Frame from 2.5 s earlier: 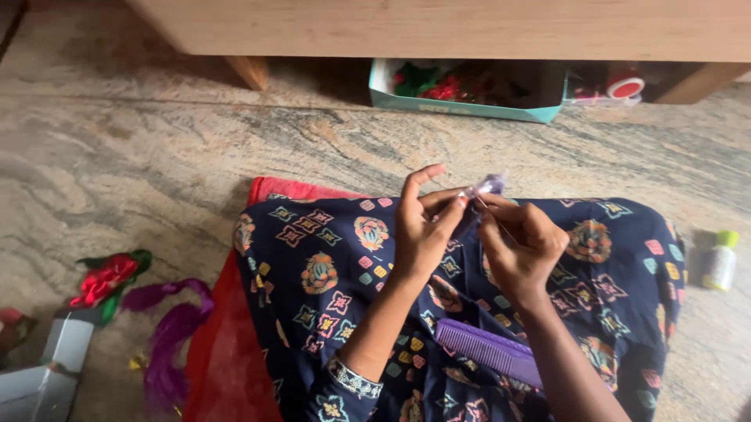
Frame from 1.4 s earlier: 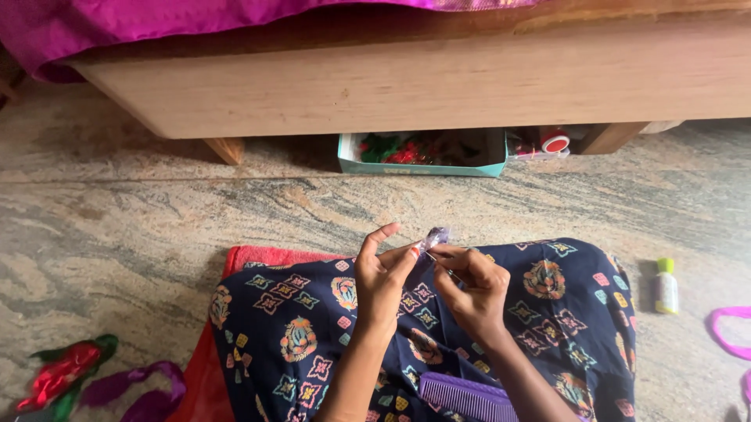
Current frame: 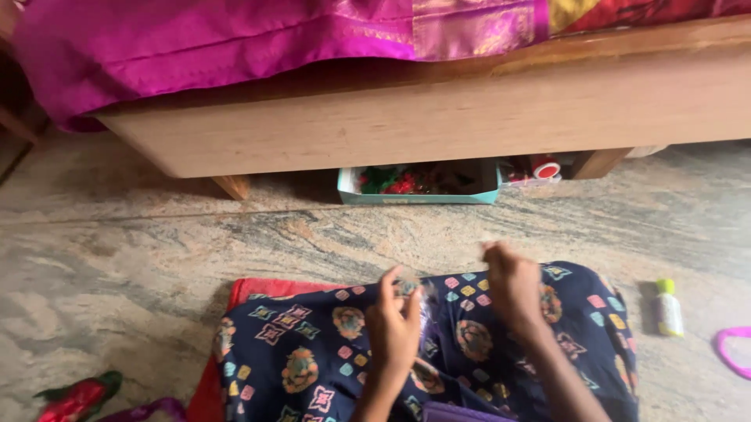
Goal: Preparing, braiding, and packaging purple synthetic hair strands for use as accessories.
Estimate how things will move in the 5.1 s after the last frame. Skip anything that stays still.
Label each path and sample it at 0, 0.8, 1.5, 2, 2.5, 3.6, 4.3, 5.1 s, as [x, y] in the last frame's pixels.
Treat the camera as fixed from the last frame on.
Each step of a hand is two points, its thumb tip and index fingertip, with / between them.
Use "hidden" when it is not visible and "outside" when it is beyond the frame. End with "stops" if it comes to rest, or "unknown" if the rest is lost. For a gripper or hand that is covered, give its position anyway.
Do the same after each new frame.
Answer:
small clear plastic packet: [425, 307] [415, 290] [408, 303] [406, 292] [408, 296] [427, 263] [428, 263] [433, 274]
violet synthetic hair bundle: [426, 319] [414, 302] [412, 310] [408, 291] [409, 300] [429, 261] [434, 263] [435, 276]
thin metal needle: hidden hidden [427, 288] [430, 287] [433, 285] hidden hidden [459, 253]
left hand: [416, 288]/[403, 268] [407, 302]/[394, 286] [401, 304]/[401, 293] [400, 295]/[395, 293] [408, 299]/[400, 296] [410, 273]/[409, 263] [412, 279]/[413, 273] [413, 279]/[415, 276]
right hand: [490, 246]/[490, 256] [421, 300]/[416, 293] [429, 300]/[422, 298] [419, 306]/[419, 299] [426, 302]/[425, 301] [431, 279]/[432, 270] [431, 270]/[434, 264] [465, 272]/[453, 264]

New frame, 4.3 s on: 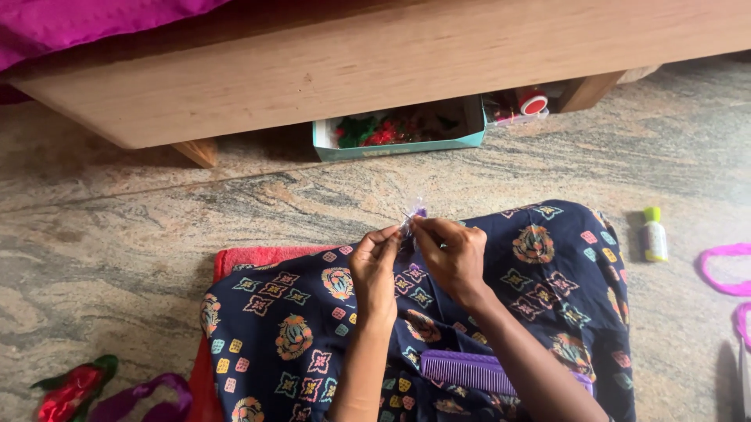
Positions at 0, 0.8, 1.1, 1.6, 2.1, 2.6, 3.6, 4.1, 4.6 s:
small clear plastic packet: [412, 218] [417, 229] [417, 222] [416, 226] [412, 238] [411, 236] [402, 234] [403, 227] [404, 227]
violet synthetic hair bundle: [418, 218] [420, 231] [417, 227] [417, 230] [414, 240] [412, 239] [402, 237] [403, 227] [404, 229]
thin metal needle: hidden [443, 205] [438, 209] [430, 216] [422, 223] [416, 225] hidden hidden hidden
left hand: [396, 236]/[397, 230] [397, 236]/[399, 233] [401, 238]/[402, 235] [404, 238]/[404, 233] [407, 251]/[403, 251] [404, 253]/[400, 252] [398, 251]/[392, 253] [396, 245]/[392, 243] [398, 246]/[394, 245]
right hand: [414, 225]/[417, 219] [450, 224]/[437, 217] [421, 229]/[419, 224] [420, 240]/[422, 235] [418, 251]/[417, 244] [418, 250]/[418, 245] [408, 248]/[410, 246] [409, 239]/[405, 239] [408, 242]/[405, 239]

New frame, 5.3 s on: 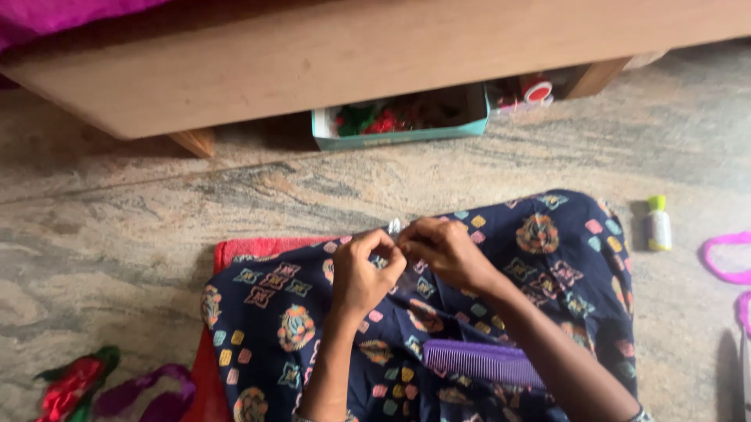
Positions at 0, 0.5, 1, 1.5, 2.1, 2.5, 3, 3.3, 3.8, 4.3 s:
small clear plastic packet: [394, 230] [400, 233] [407, 226] [413, 216] [404, 220] [402, 214] [398, 221] [399, 225] [403, 216] [403, 223]
violet synthetic hair bundle: hidden hidden [407, 228] [412, 220] [406, 222] [405, 216] [401, 224] [400, 226] [404, 219] [410, 253]
thin metal needle: hidden hidden [413, 210] [424, 201] [428, 214] hidden hidden hidden [412, 203] [404, 202]
left hand: [398, 249]/[388, 251] [401, 251]/[394, 252] [403, 247]/[398, 243] [401, 236]/[400, 234] [390, 229]/[392, 229] [391, 228]/[392, 228] [389, 235]/[386, 236] [382, 231]/[379, 233] [391, 234]/[389, 231] [397, 246]/[398, 238]
right hand: [406, 248]/[402, 244] [409, 249]/[405, 244] [411, 235]/[410, 238] [418, 224]/[416, 227] [438, 223]/[433, 214] [414, 238]/[414, 230] [445, 214]/[447, 213] [428, 220]/[430, 205] [407, 231]/[402, 225] [412, 236]/[413, 232]

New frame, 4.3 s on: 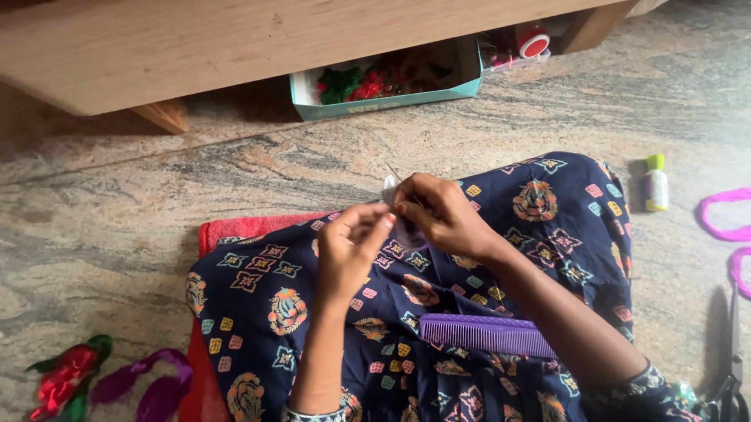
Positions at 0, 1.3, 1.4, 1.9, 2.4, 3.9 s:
small clear plastic packet: [393, 195] [404, 225] [403, 226] [396, 210] [396, 205] [399, 234]
violet synthetic hair bundle: [401, 225] [406, 235] [406, 236] [396, 206] [396, 208] [404, 248]
thin metal needle: [393, 172] [402, 181] [402, 180] [404, 178] [399, 179] [395, 195]
left hand: [387, 218]/[389, 211] [398, 222]/[394, 217] [397, 218]/[395, 219] [385, 213]/[388, 215] [390, 211]/[393, 211] [384, 233]/[383, 229]
right hand: [403, 208]/[404, 204] [412, 215]/[409, 211] [408, 214]/[406, 207] [405, 214]/[405, 207] [409, 213]/[401, 203] [398, 232]/[401, 226]

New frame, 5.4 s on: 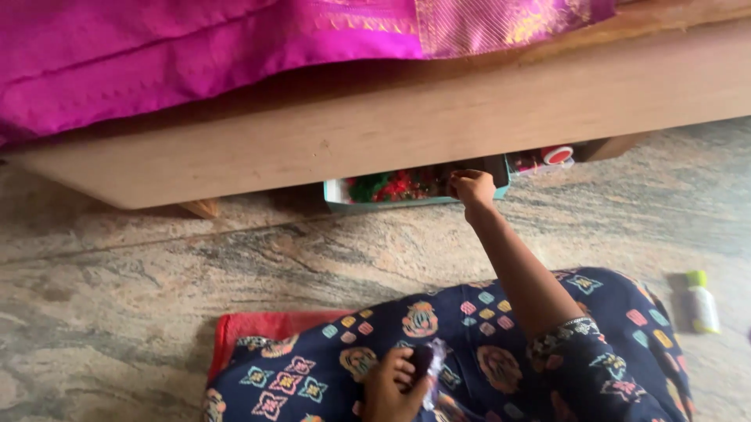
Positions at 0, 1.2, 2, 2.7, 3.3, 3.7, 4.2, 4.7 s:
small clear plastic packet: [431, 366] [429, 354] [440, 326] [431, 348] [441, 344] [484, 329] [499, 272] [437, 171]
violet synthetic hair bundle: [427, 366] [436, 359] [450, 325] [443, 354] [449, 352] [419, 346] [365, 342] [374, 303]
left hand: [424, 374]/[410, 350] [415, 347]/[422, 350] [401, 338]/[411, 343] [391, 332]/[424, 320] [395, 336]/[416, 322] [403, 337]/[408, 322] [360, 303]/[351, 290] [361, 253]/[344, 257]
right hand: [451, 177]/[449, 177] [446, 352]/[434, 331] [458, 333]/[464, 292] [436, 361]/[433, 337] [446, 356]/[443, 334] [506, 302]/[502, 289] [531, 259]/[530, 244] [464, 161]/[466, 154]

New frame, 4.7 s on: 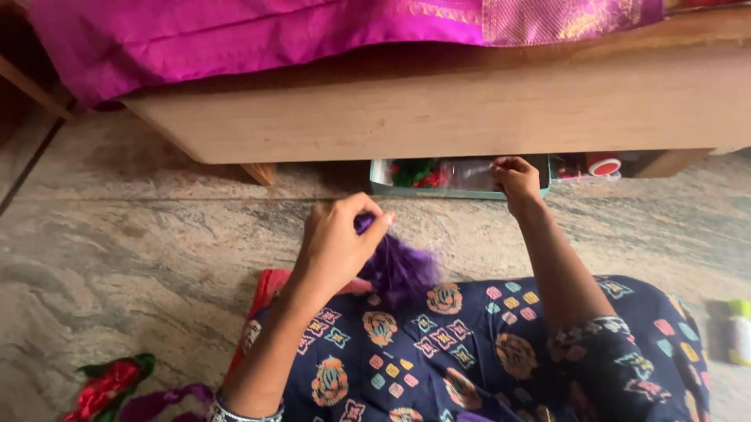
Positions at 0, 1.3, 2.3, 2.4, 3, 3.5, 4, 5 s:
violet synthetic hair bundle: [393, 258] [417, 266] [423, 283] [440, 287] [480, 281] [473, 288] [469, 263] [505, 256]
left hand: [388, 214]/[374, 217] [438, 258]/[419, 252] [414, 224]/[439, 228] [417, 223]/[444, 229] [463, 269]/[460, 251] [452, 269]/[456, 265] [446, 243]/[456, 235] [467, 222]/[480, 227]
right hand: [494, 168]/[496, 162] [432, 264]/[423, 252] [504, 250]/[507, 229] [465, 278]/[473, 238] [494, 264]/[475, 244] [487, 267]/[474, 250] [486, 259]/[493, 251] [542, 232]/[494, 234]

